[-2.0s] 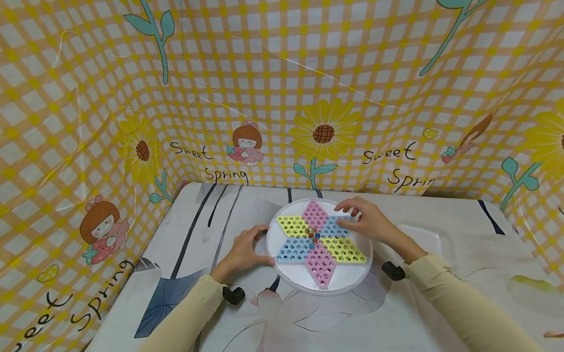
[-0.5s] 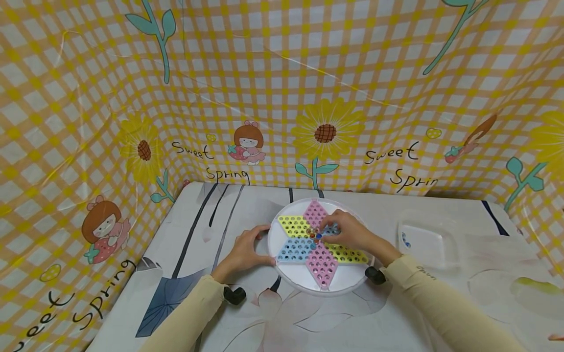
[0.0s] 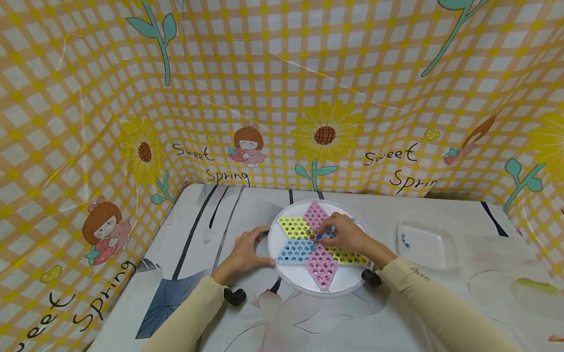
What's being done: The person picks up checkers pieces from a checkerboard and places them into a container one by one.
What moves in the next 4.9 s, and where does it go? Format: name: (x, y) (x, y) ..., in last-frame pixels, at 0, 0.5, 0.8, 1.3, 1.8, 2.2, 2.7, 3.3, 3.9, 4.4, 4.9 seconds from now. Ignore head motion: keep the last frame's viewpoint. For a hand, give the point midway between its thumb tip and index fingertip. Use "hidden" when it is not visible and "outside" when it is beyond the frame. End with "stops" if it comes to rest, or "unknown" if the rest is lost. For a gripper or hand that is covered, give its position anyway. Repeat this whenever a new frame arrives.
dark blue marble: (319, 237) (319, 236) (319, 237) (320, 236) (322, 230) (325, 224) (331, 221) (358, 220) (386, 222) (408, 223) (414, 222)
right hand: (333, 238) (333, 238) (333, 238) (335, 239) (337, 232) (340, 225) (347, 223) (373, 222) (399, 223) (422, 225) (428, 224)

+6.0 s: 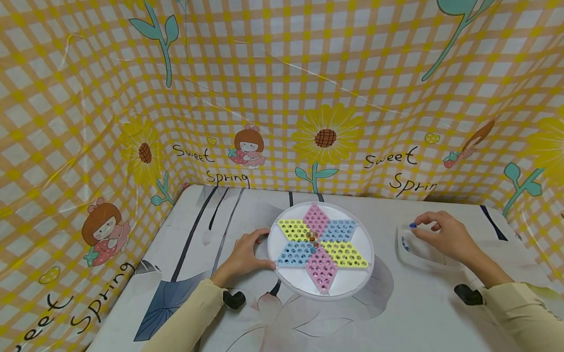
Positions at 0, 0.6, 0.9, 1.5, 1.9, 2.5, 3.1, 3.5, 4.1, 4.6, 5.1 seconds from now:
dark blue marble: (412, 226) (419, 251) (422, 263) hidden hidden hidden hidden hidden hidden hidden hidden
right hand: (424, 227) (423, 224) (423, 222) (418, 217) (400, 219) (376, 218) (350, 220) (342, 223) (332, 230) (329, 236) (329, 235)

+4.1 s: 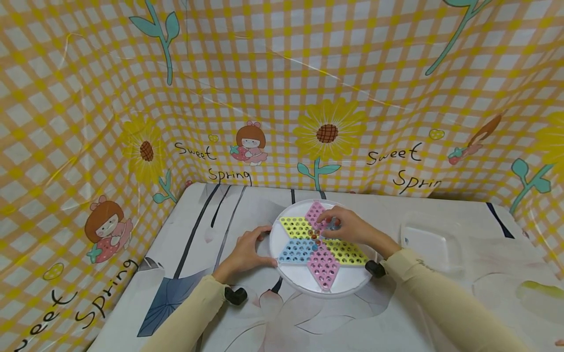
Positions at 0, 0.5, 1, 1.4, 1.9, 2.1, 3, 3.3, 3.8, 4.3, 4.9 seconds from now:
brownish glass marble: (315, 232) (314, 232) (314, 232) (314, 232) (315, 231) (316, 230) (317, 220) (319, 220) (331, 221) (360, 222) (408, 223)
right hand: (334, 228) (331, 234) (331, 233) (331, 234) (332, 233) (332, 231) (331, 222) (333, 222) (346, 222) (374, 224) (420, 225)

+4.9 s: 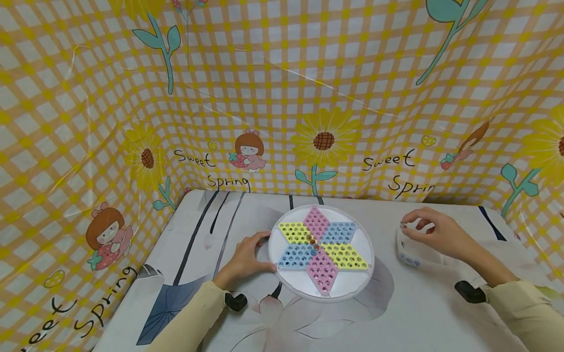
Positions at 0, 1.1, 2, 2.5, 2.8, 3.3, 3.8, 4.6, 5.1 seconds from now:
brownish glass marble: (403, 226) (412, 226) (412, 227) (403, 239) (403, 239) hidden hidden hidden hidden
right hand: (415, 227) (421, 226) (421, 227) (418, 223) (418, 223) (415, 221) (394, 218) (366, 218) (349, 223)

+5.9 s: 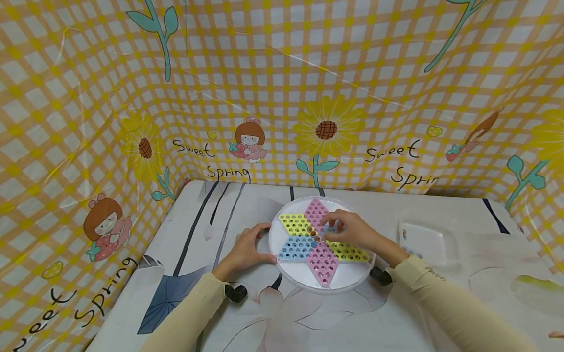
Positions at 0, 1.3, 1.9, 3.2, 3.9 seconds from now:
red marble: (317, 239) (317, 238) (317, 238) (327, 216) (332, 215)
right hand: (336, 231) (333, 240) (332, 240) (342, 218) (348, 216)

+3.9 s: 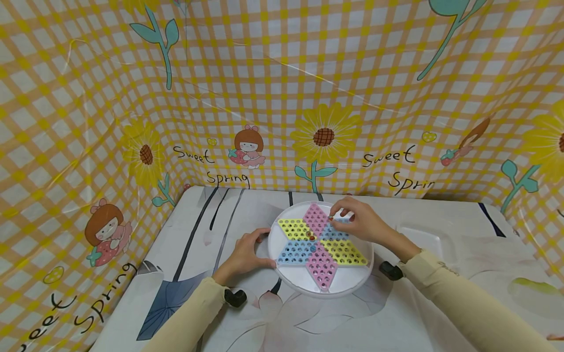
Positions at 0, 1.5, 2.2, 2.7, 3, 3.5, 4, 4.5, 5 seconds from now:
red marble: (330, 219) (410, 219) (410, 225) (408, 230) (409, 232) (417, 242) (425, 253) hidden hidden
right hand: (346, 220) (422, 221) (422, 225) (420, 230) (419, 232) (419, 232) (419, 230) (420, 231) (415, 218)

